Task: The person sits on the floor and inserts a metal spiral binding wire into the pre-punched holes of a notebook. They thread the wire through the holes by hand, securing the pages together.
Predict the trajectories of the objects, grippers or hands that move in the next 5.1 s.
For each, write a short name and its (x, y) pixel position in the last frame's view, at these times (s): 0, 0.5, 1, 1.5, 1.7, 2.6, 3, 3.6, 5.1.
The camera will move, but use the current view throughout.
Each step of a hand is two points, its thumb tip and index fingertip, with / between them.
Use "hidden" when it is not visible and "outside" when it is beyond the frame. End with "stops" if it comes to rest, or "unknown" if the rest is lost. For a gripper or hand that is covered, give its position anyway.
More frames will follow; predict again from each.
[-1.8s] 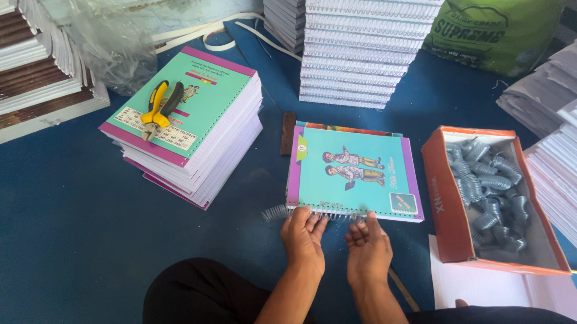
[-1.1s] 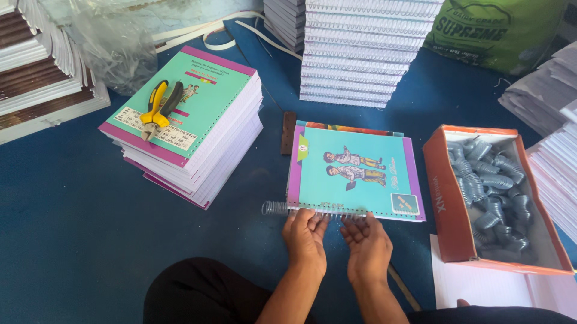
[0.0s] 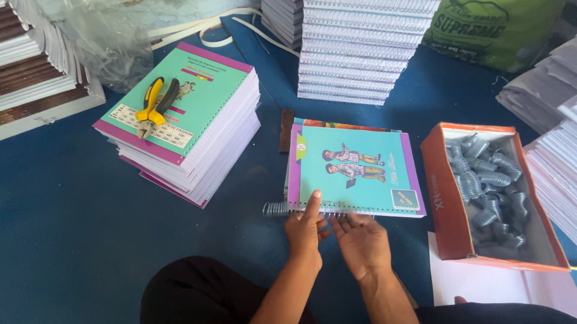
left hand: (317, 196)/(319, 204) (320, 199)/(319, 205) (311, 197)/(315, 207) (312, 199)/(315, 205) (313, 200)/(315, 206) (313, 202)/(316, 204) (312, 199)/(314, 209) (305, 201)/(309, 207) (314, 204)/(314, 205)
right hand: (356, 211)/(352, 201) (351, 211)/(351, 204) (374, 215)/(367, 212) (381, 216)/(376, 215) (383, 217)/(379, 218) (364, 212)/(361, 207) (361, 214)/(359, 204) (362, 209)/(357, 209) (389, 205)/(367, 215)

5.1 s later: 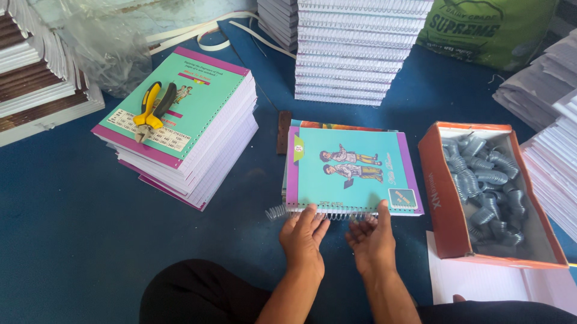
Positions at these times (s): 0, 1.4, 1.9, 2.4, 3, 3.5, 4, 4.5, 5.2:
right hand: (385, 205)/(364, 215) (362, 208)/(352, 209) (370, 210)/(365, 211) (386, 220)/(382, 216) (389, 209)/(373, 213) (367, 209)/(360, 206) (360, 205)/(355, 208) (366, 204)/(358, 209) (391, 216)/(380, 211)

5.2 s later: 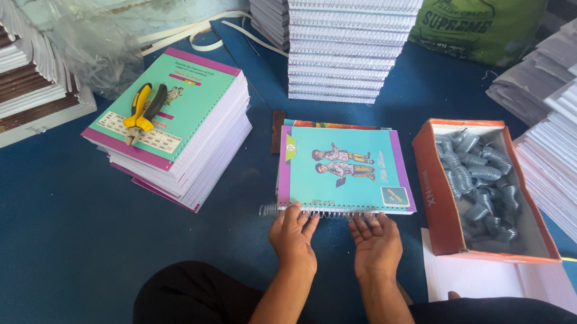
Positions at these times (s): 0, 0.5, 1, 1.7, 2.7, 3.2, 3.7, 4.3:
left hand: (296, 204)/(300, 201) (296, 203)/(298, 202) (299, 206)/(301, 203) (313, 201)/(313, 207) (300, 198)/(301, 209) (301, 200)/(303, 208) (307, 196)/(308, 207) (305, 201)/(305, 203)
right hand: (385, 213)/(375, 209) (383, 208)/(374, 209) (383, 201)/(366, 210) (373, 206)/(359, 204) (356, 209)/(355, 201) (366, 211)/(361, 206) (384, 218)/(378, 214) (388, 207)/(373, 209)

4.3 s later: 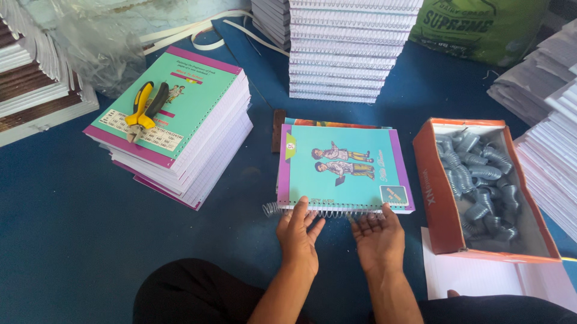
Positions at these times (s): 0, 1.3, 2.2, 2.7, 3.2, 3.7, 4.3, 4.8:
left hand: (305, 199)/(306, 201) (307, 199)/(308, 199) (307, 199)/(307, 205) (308, 198)/(309, 207) (301, 193)/(306, 206) (294, 188)/(298, 205) (302, 200)/(303, 197) (299, 202)/(300, 200)
right hand: (388, 206)/(373, 208) (397, 209)/(375, 208) (373, 208)/(363, 199) (355, 205)/(353, 201) (355, 205)/(353, 200) (364, 205)/(359, 203) (394, 215)/(390, 213) (393, 204)/(379, 206)

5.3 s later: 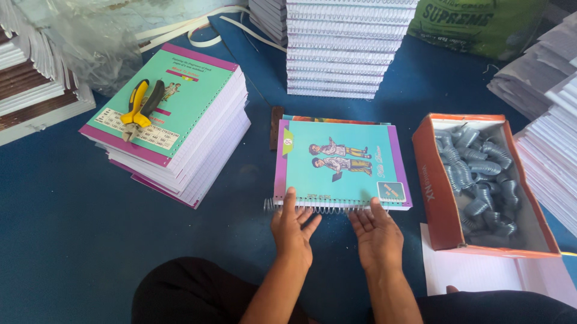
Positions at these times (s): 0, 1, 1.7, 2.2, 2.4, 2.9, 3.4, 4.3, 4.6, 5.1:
right hand: (378, 200)/(369, 201) (360, 201)/(356, 202) (367, 196)/(360, 204) (393, 213)/(383, 207) (391, 214)/(389, 211) (396, 204)/(385, 208) (383, 200)/(371, 193) (379, 198)/(367, 202) (369, 201)/(364, 205) (371, 203)/(367, 203)

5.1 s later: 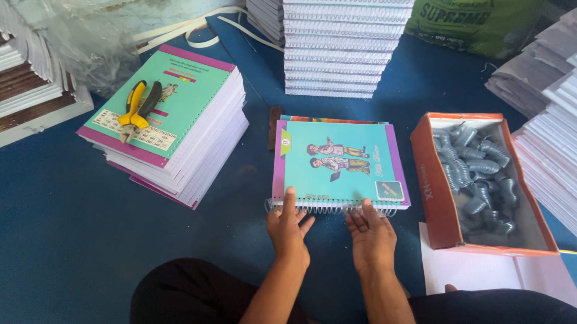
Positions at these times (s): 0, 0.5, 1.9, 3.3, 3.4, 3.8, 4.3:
left hand: (291, 191)/(292, 201) (289, 193)/(291, 204) (300, 200)/(301, 198) (309, 197)/(311, 199) (303, 198)/(305, 197) (298, 192)/(303, 204) (302, 192)/(303, 204)
right hand: (369, 202)/(365, 203) (372, 201)/(368, 205) (402, 197)/(388, 210) (367, 199)/(360, 202) (369, 198)/(362, 208) (377, 201)/(368, 204) (405, 210)/(397, 208)

